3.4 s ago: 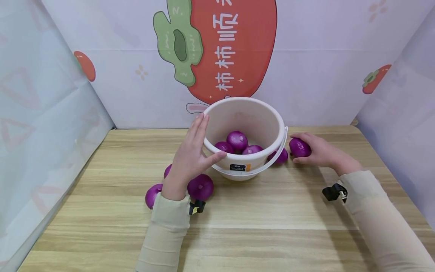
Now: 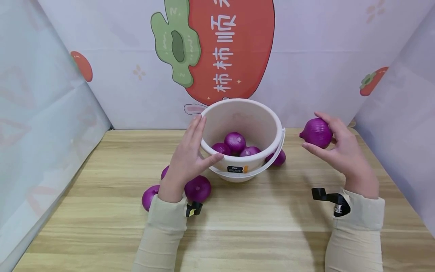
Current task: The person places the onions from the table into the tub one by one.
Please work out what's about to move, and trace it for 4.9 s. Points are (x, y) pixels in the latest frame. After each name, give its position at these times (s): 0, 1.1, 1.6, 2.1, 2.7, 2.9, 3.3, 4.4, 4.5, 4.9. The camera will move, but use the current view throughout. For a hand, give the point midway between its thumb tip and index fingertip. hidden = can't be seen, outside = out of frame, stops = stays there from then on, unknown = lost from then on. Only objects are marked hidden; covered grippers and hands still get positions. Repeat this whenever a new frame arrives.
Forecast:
purple onion: (317, 133) (317, 133) (309, 134) (308, 133) (295, 132) (289, 132) (275, 128) (238, 154) stops
right hand: (311, 129) (310, 131) (303, 133) (302, 133) (288, 133) (282, 132) (268, 128) (252, 128) (252, 129) (252, 135)

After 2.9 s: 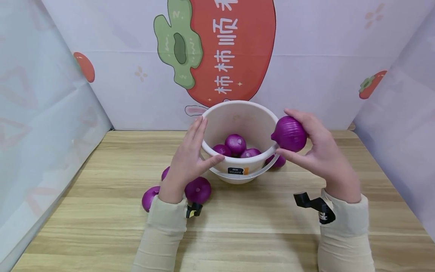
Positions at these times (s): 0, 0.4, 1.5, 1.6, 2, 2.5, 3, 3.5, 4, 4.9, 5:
purple onion: (290, 134) (277, 130) (240, 156) stops
right hand: (283, 134) (269, 131) (253, 130) (253, 131) (253, 137) (256, 135) (260, 139) (274, 134) (287, 132) (299, 132) (299, 132)

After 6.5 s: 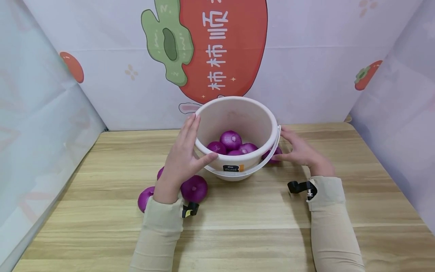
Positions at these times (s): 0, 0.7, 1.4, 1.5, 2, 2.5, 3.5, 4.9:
purple onion: (273, 155) (274, 155) (273, 155) (273, 155) (275, 155) (276, 152) (281, 147) (290, 139)
right hand: (273, 143) (268, 151) (269, 153) (268, 153) (268, 153) (271, 152) (277, 145) (288, 138)

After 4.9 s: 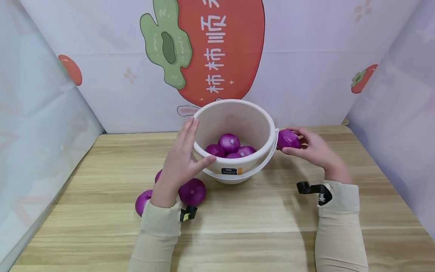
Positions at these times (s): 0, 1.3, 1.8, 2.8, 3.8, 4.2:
purple onion: (287, 141) (294, 137) (297, 135) (298, 132) (289, 131) (286, 131)
right hand: (286, 140) (294, 135) (296, 134) (297, 132) (289, 132) (287, 132)

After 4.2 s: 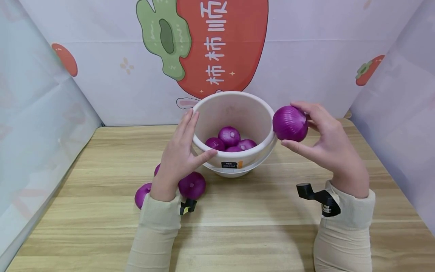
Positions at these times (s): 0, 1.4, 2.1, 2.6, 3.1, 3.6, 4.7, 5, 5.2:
purple onion: (290, 125) (256, 121) (248, 127) (243, 131) stops
right hand: (289, 126) (255, 124) (246, 129) (250, 128) (262, 123) (259, 122) (259, 128) stops

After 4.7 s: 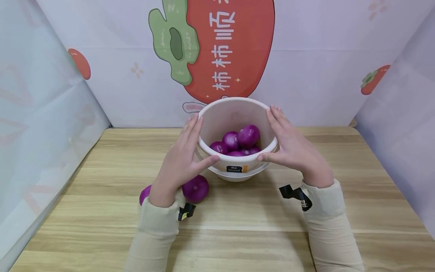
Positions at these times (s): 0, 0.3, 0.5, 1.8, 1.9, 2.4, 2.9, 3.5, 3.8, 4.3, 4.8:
left hand: (212, 137) (209, 141) (209, 144) (174, 167) (170, 170) (162, 180) (158, 190) (161, 195) (160, 198) stops

